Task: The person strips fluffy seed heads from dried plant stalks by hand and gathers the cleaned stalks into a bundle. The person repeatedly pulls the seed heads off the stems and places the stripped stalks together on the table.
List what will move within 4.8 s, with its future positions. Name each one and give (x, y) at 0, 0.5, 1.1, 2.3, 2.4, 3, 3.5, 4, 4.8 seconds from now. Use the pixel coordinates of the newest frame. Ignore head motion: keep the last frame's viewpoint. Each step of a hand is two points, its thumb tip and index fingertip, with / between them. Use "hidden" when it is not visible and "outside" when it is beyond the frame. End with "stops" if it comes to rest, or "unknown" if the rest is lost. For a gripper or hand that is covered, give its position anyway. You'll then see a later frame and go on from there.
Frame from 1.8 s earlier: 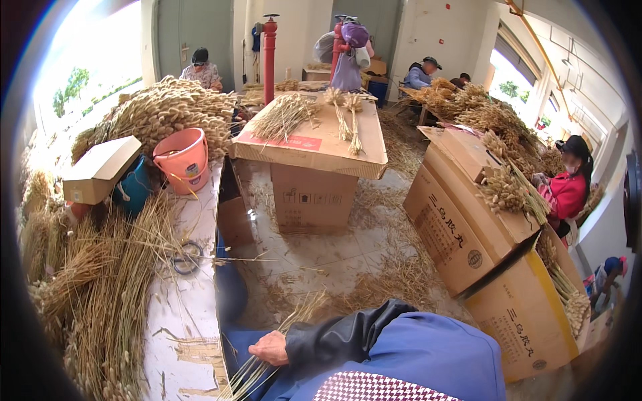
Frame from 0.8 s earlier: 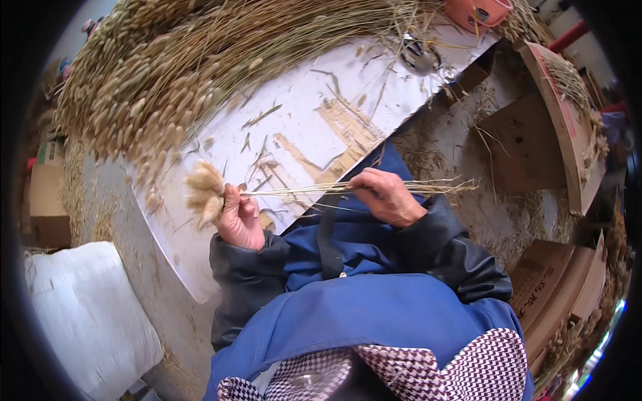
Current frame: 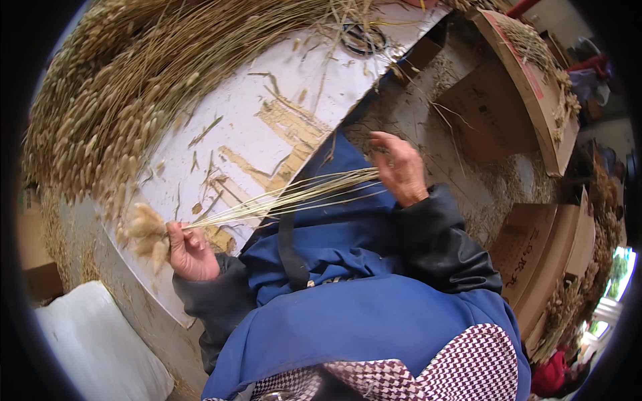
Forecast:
bundle of dried bunny-tail grass stalks: (241, 213) (269, 217) (258, 221) (253, 221) (246, 222) (231, 212) (225, 201) (220, 201) (208, 197)
single thin dried grass stalk: hidden hidden hidden hidden hidden (255, 174) (238, 126) hidden hidden
left hand: (166, 228)/(177, 227) (162, 246)/(171, 238) (142, 241)/(170, 263) (159, 231)/(188, 254) (160, 228)/(188, 250) (164, 208)/(189, 204) (170, 180)/(190, 177) (178, 183)/(190, 176) (164, 190)/(183, 182)
right hand: (373, 157)/(367, 139) (233, 247)/(234, 236) (282, 214)/(295, 210) (333, 184)/(326, 175) (330, 184)/(326, 179) (335, 140)/(328, 135) (330, 92)/(317, 84) (296, 131)/(293, 134) (293, 139)/(293, 139)

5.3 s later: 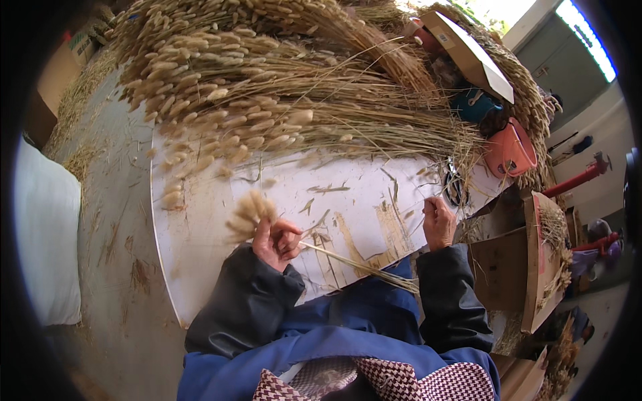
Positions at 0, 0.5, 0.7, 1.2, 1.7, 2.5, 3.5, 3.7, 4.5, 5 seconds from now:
bundle of dried bunny-tail grass stalks: (316, 249) (303, 242) (307, 245) (302, 246) (302, 241) (301, 238) (302, 276) (292, 282) (281, 275) (285, 275)
single thin dried grass stalk: hidden (369, 48) (358, 60) hidden hidden hidden hidden hidden hidden hidden
left hand: (264, 218)/(293, 235) (236, 207)/(259, 229) (238, 213)/(263, 235) (240, 218)/(262, 237) (237, 215)/(257, 236) (228, 200)/(244, 218) (247, 252)/(267, 275) (249, 255)/(269, 277) (262, 254)/(267, 255) (253, 250)/(262, 243)
right hand: (426, 203)/(426, 203) (423, 75)/(422, 75) (402, 47)/(403, 40) (373, 53)/(373, 52) (371, 52)/(369, 40) (391, 167)/(391, 165) (324, 231)/(326, 229) (286, 234)/(284, 229) (260, 230)/(257, 225) (321, 238)/(320, 237)

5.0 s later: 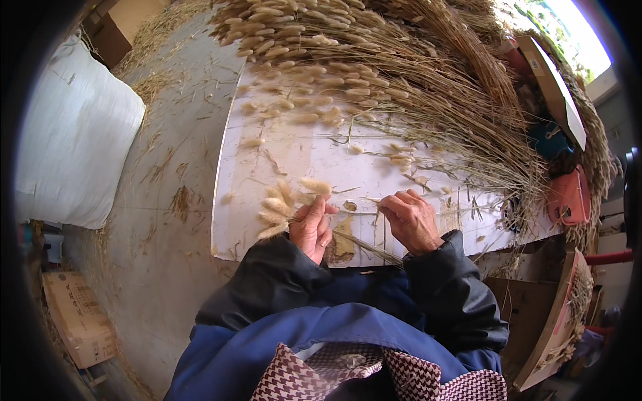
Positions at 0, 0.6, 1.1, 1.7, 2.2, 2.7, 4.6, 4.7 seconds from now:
bundle of dried bunny-tail grass stalks: (339, 234) (346, 239) (351, 240) (357, 229) (370, 222) (386, 217) (270, 253) (271, 252)
left hand: (318, 199)/(327, 196) (312, 205)/(317, 206) (301, 202)/(305, 205) (344, 197)/(349, 197) (358, 185)/(363, 185) (375, 217)/(385, 200) (104, 233)/(121, 254) (95, 233)/(111, 253)
right hand: (385, 210)/(385, 208) (358, 218)/(358, 205) (464, 202)/(465, 196) (387, 229)/(385, 198) (389, 222)/(388, 206) (399, 220)/(396, 214) (424, 193)/(426, 172) (351, 249)/(351, 213)

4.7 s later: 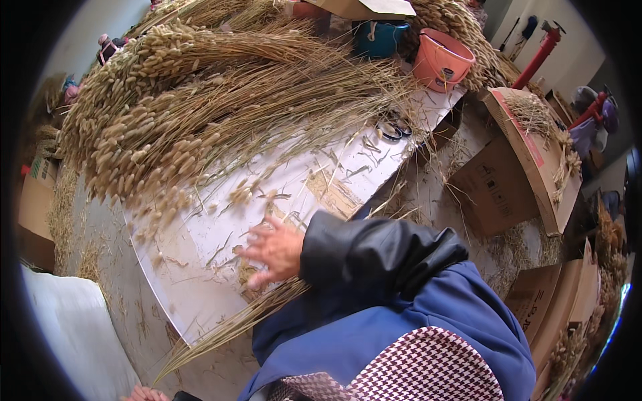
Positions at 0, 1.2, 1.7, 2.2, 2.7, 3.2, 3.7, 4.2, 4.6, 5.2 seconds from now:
bundle of dried bunny-tail grass stalks: (241, 321) (321, 272) (273, 265) (266, 230) stops
small handful of greenish grass stalks: hidden hidden (277, 170) (278, 153) hidden hidden hidden (274, 181) (274, 181) (262, 161)
loose sheaf of leafy bunny-tail grass: hidden hidden hidden hidden (252, 120) (246, 129) (262, 102) (256, 125) stops
left hand: (124, 391)/(144, 398) (214, 258)/(239, 283) (212, 254)/(240, 276) (219, 216)/(241, 234) (220, 220)/(240, 237) (221, 215)/(242, 233) (220, 217)/(239, 231) (217, 220)/(236, 235) (216, 219)/(234, 236) (236, 218)/(238, 210)
right hand: (264, 278)/(246, 253) (495, 238)/(492, 219) (295, 174)/(293, 172) (265, 169)/(264, 166) (239, 165)/(230, 162) (289, 105)/(281, 102) (300, 82)/(296, 72) (326, 179)/(287, 168) (306, 163)/(287, 154) (264, 175)/(262, 173)

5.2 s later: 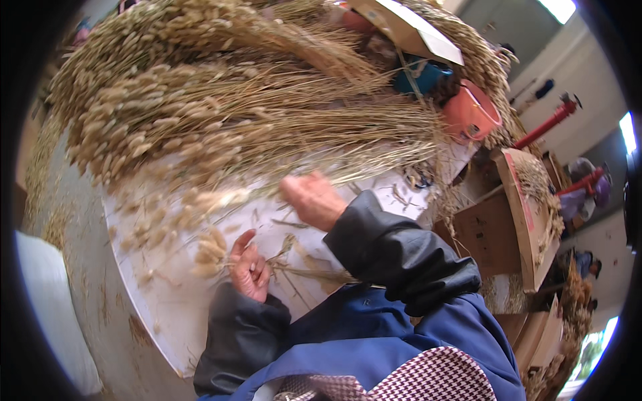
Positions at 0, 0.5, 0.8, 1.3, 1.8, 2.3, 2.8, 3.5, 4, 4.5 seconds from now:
small handful of greenish grass stalks: (291, 184) (314, 224) (317, 209) (280, 58) (292, 99) hidden hidden hidden hidden hidden
loose sheaf of leafy bunny-tail grass: (301, 140) (301, 140) (301, 140) (301, 140) (301, 140) (305, 144) (298, 126) (305, 142) (314, 145) (314, 145)
left hand: (250, 245)/(251, 234) (235, 240)/(246, 240) (226, 241)/(235, 240) (228, 247)/(243, 246) (215, 253)/(243, 249) (207, 247)/(236, 241) (211, 247)/(236, 246) (217, 240)/(239, 239) (231, 245)/(237, 235) (227, 251)/(230, 234)
right hand: (288, 201)/(286, 197) (316, 219)/(315, 214) (379, 171)/(374, 167) (349, 78)/(352, 80) (327, 101)/(340, 74) (328, 155)/(325, 139) (325, 120)/(323, 120) (377, 131)/(378, 126) (369, 193)/(360, 187) (359, 161)/(355, 159)

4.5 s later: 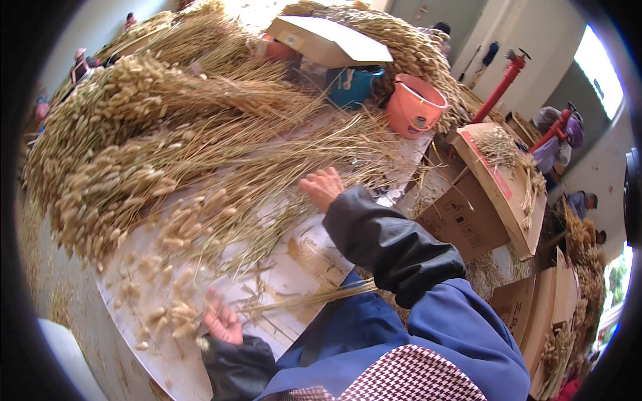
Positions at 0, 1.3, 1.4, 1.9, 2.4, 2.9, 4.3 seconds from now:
bundle of dried bunny-tail grass stalks: (266, 308) (267, 312) (267, 313) (264, 328) (270, 330) (259, 335) (254, 353)
loose sheaf of leafy bunny-tail grass: (266, 190) (266, 190) (266, 190) (254, 176) (235, 200) stops
left hand: (208, 304)/(209, 287) (201, 307)/(203, 296) (201, 308)/(203, 298) (193, 328)/(204, 323) (201, 332)/(223, 329) (213, 327)/(224, 325) (202, 358)/(203, 357)
right hand: (307, 190)/(303, 189) (274, 158)/(259, 128) (283, 173)/(261, 152) (290, 158)/(293, 157) (333, 161)/(309, 147) (277, 322)/(257, 318) (312, 255)/(300, 250)

